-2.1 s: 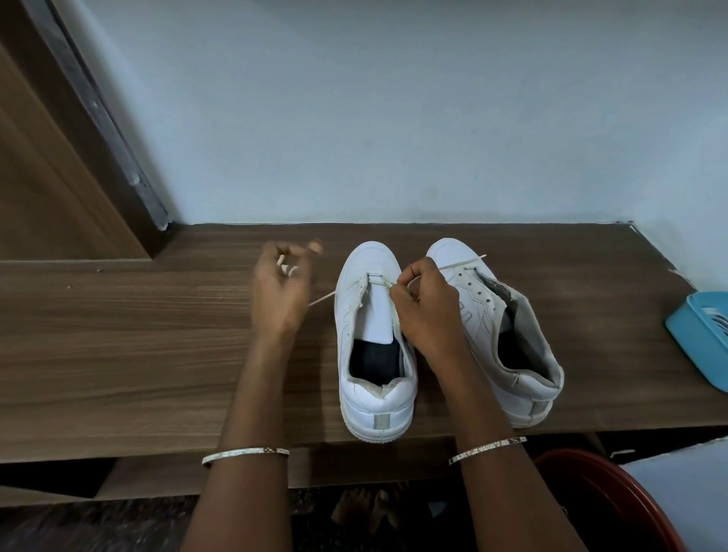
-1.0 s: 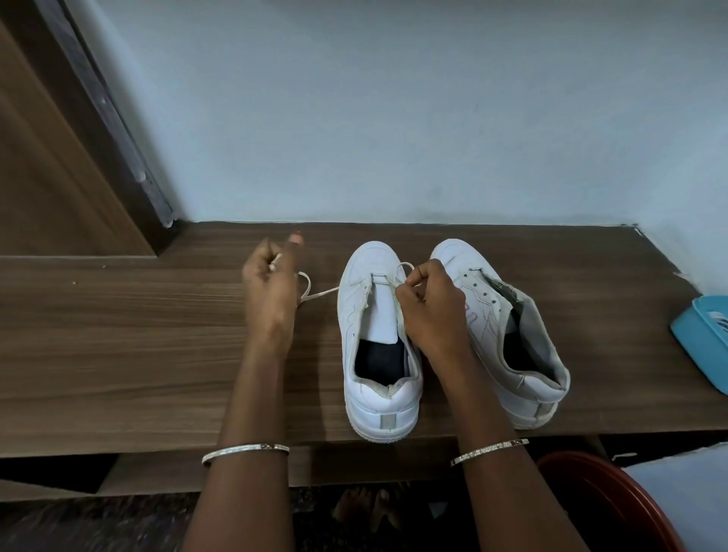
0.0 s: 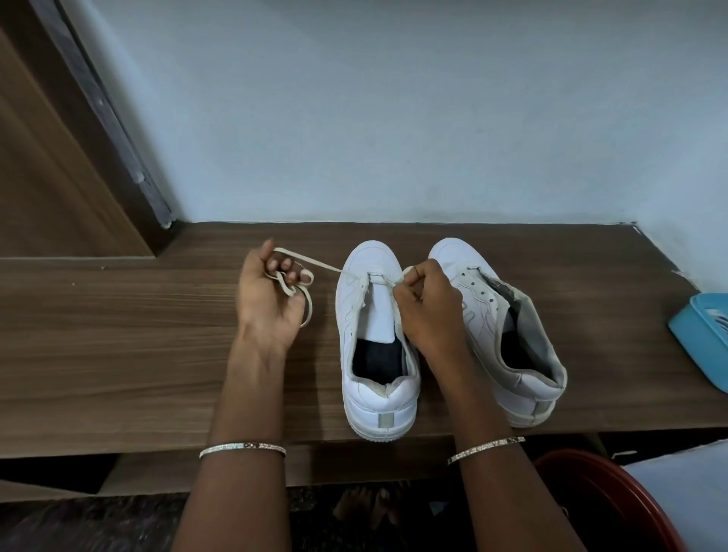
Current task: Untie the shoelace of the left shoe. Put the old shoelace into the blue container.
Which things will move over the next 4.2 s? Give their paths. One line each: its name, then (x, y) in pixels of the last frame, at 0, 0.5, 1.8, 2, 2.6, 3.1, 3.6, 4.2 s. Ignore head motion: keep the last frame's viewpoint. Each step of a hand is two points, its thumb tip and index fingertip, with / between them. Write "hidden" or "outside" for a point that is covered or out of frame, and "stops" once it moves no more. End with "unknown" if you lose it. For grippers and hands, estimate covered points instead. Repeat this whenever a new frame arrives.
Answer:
off-white shoelace: (292, 280) (264, 286) (307, 314) (336, 299) (473, 293) (679, 442) (589, 517) (551, 532)
left hand: (272, 242)/(267, 268) (196, 268)/(199, 298) (310, 276)/(308, 281) (340, 256)/(338, 255) (513, 270)/(551, 263) outside (642, 527)/(637, 513) (689, 438)/(719, 451)
right hand: (403, 284)/(407, 281) (405, 285)/(408, 283) (396, 283)/(403, 282) (389, 262)/(399, 245) (568, 345)/(532, 391) outside (695, 521)/(691, 535) outside

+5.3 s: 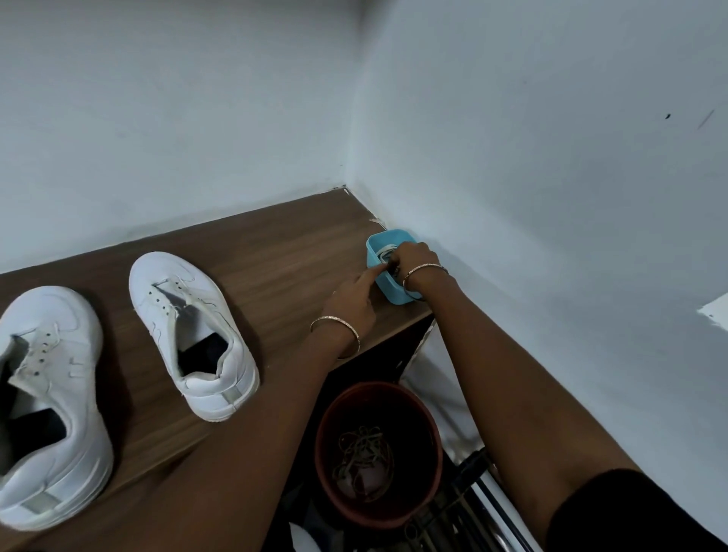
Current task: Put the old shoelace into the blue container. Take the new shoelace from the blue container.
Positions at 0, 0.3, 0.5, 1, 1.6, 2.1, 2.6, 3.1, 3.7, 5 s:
blue plastic container: (391, 267) (391, 266) (396, 267) (396, 276) (301, 309) (294, 327) stops
white shoelace: (388, 256) (388, 256) (388, 256) (398, 280) (306, 316) (298, 331) (282, 306) (275, 294) (95, 354) (84, 332)
left hand: (361, 300)/(382, 259) (367, 291)/(382, 263) (377, 273)/(383, 262) (387, 282)/(367, 271) (277, 317)/(263, 315) (243, 314)/(249, 310) (232, 313)/(238, 307) (261, 327)/(248, 294) outside/(43, 372) outside/(47, 353)
right hand: (392, 268)/(392, 262) (392, 268)/(393, 262) (390, 272)/(394, 269) (419, 282)/(421, 272) (332, 313)/(332, 299) (310, 314)/(310, 298) (285, 330)/(280, 323) (253, 275)/(270, 269) (105, 385)/(116, 339) (32, 316)/(61, 382)

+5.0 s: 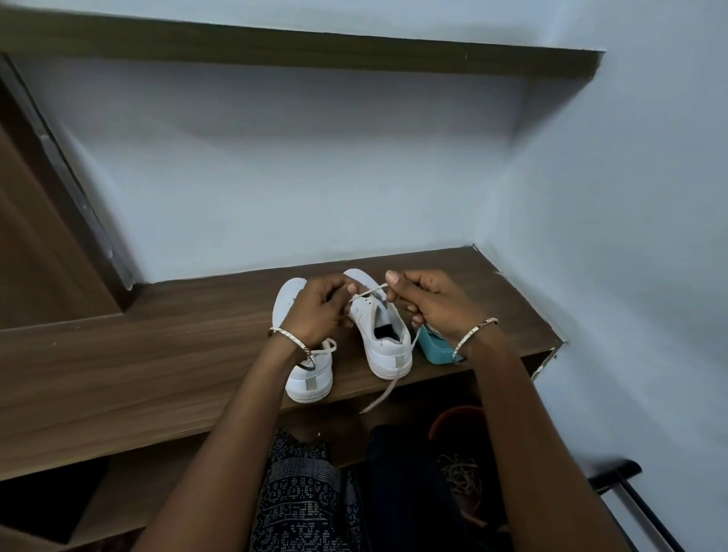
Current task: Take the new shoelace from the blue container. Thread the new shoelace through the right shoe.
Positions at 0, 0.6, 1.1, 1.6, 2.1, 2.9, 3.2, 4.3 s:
white shoelace: (371, 291) (367, 290) (373, 328) (385, 332) (361, 348) (355, 357) (354, 358) (358, 347)
left hand: (351, 285)/(362, 295) (235, 293)/(251, 294) (332, 312)/(327, 313) (381, 291)/(360, 287) (360, 295)/(347, 289) (351, 304)/(349, 295) (340, 297)/(346, 295) (300, 268)/(308, 268)
right hand: (387, 272)/(388, 301) (497, 265)/(492, 285) (488, 248)/(497, 261) (397, 268)/(399, 264) (371, 290)/(373, 287) (358, 297)/(358, 295) (355, 297)/(357, 293) (365, 293)/(367, 288)

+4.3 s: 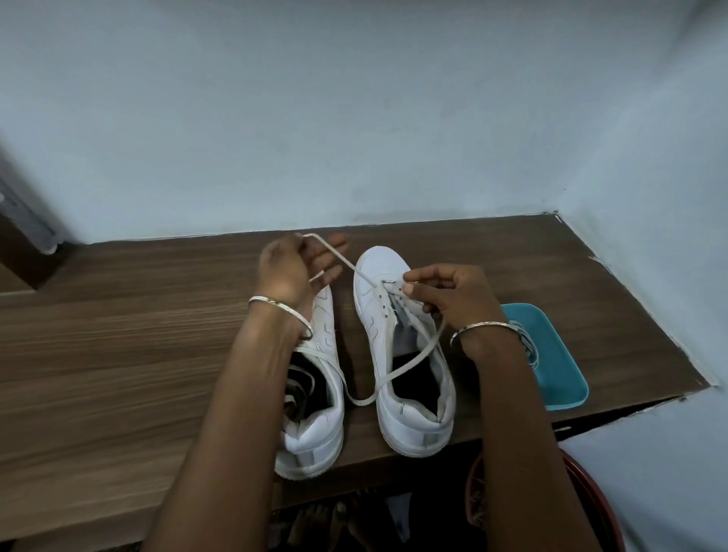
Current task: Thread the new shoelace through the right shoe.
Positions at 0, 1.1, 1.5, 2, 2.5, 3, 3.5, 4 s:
white shoelace: (387, 380) (389, 348) (386, 354) (398, 349) (380, 265) (411, 348) (383, 251) (429, 248)
left hand: (299, 241)/(311, 244) (210, 199)/(224, 217) (386, 264)/(394, 247) (403, 264)/(406, 259) (296, 242)/(291, 261) (401, 247)/(408, 232) (284, 226)/(286, 234) (376, 247)/(367, 221)
right hand: (403, 289)/(407, 281) (480, 260)/(490, 249) (399, 258)/(398, 244) (414, 258)/(411, 241) (444, 284)/(445, 270) (399, 250)/(405, 237) (441, 267)/(443, 258) (424, 243)/(427, 234)

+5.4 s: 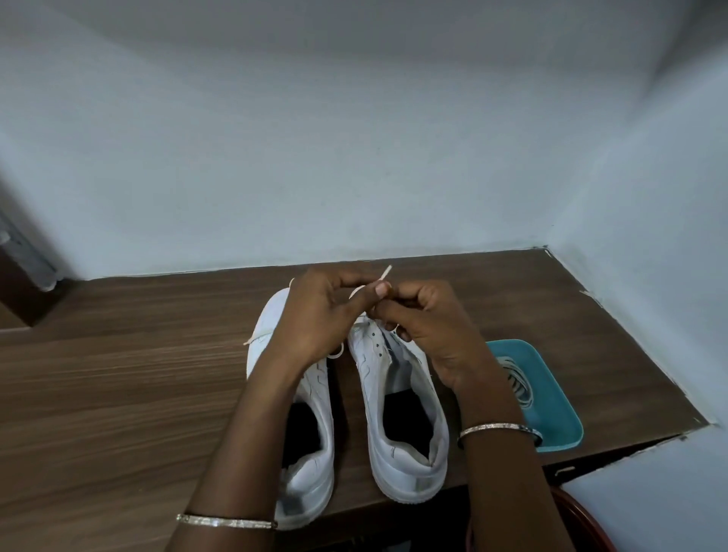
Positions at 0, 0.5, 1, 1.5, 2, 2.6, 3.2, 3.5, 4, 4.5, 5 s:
white shoelace: (366, 310) (379, 315) (322, 307) (324, 310) (323, 310) (322, 305) (401, 318) (378, 322) (362, 325) stops
left hand: (383, 284)/(391, 280) (374, 296)/(382, 295) (381, 313)/(382, 313) (383, 315)/(381, 316) (386, 317)/(382, 322) (384, 315)/(379, 317) (354, 291)/(366, 285) (301, 295)/(313, 295) (341, 323)/(333, 325) (310, 279)/(316, 290) (366, 303)/(346, 315)
right hand: (374, 304)/(367, 305) (386, 334)/(391, 314) (387, 320)/(395, 322) (408, 317)/(405, 325) (406, 320)/(400, 322) (403, 314)/(400, 316) (450, 296)/(442, 294) (535, 275)/(534, 272) (414, 313)/(409, 318) (499, 273)/(494, 287) (411, 314)/(411, 318)

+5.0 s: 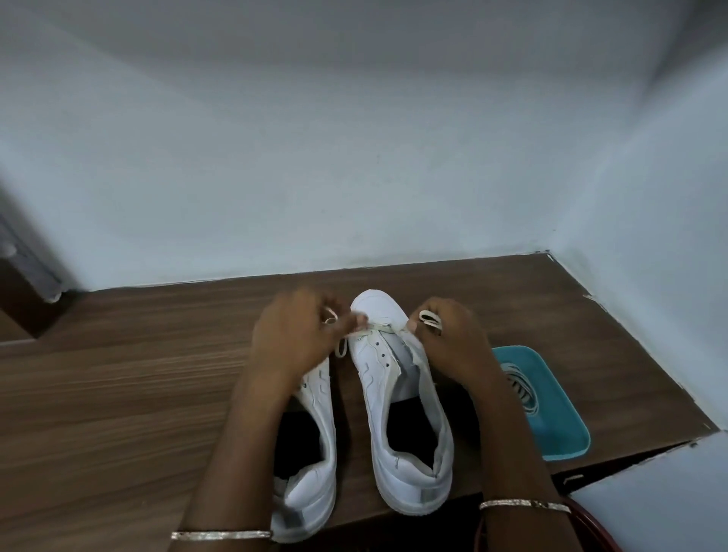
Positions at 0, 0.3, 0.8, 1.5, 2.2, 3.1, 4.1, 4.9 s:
white shoelace: (366, 330) (393, 326) (386, 324) (388, 331) (457, 462) (450, 429) (440, 220) (470, 101)
left hand: (367, 311)/(348, 323) (340, 290)/(335, 321) (244, 216)/(266, 231) (302, 217)/(323, 227) unknown
right hand: (413, 321)/(413, 325) (489, 289)/(479, 290) (506, 265)/(504, 268) (504, 240)/(496, 243) unknown

